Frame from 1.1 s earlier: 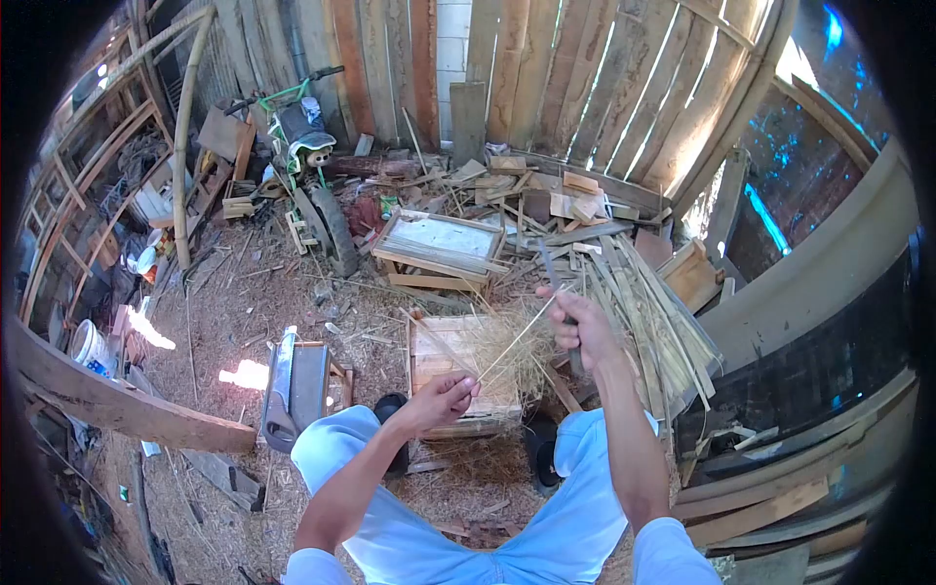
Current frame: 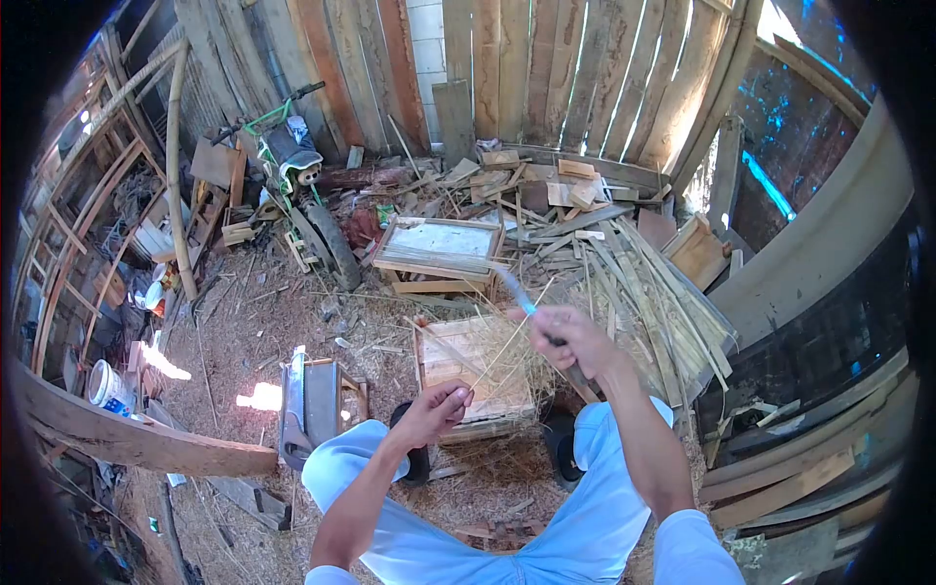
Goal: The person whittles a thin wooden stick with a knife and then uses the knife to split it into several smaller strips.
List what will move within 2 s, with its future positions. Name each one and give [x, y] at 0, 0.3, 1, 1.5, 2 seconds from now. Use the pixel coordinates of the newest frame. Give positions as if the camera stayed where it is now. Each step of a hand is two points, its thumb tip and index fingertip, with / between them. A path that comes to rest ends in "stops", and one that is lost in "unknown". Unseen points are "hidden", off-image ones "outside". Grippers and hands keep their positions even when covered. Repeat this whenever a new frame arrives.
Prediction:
thin wooden stick: [510, 341] [511, 340] [492, 306] [496, 286] [508, 298]
knife with dark handle: [538, 322] [559, 299] [542, 299] [505, 319] [481, 354]
left hand: [465, 389]/[467, 405] [464, 383]/[465, 400] [465, 353]/[472, 362] [464, 346]/[469, 351] [467, 354]/[473, 355]
right hand: [538, 314]/[516, 314] [560, 288]/[541, 292] [543, 288]/[526, 285] [510, 310]/[501, 294] [482, 347]/[474, 360]

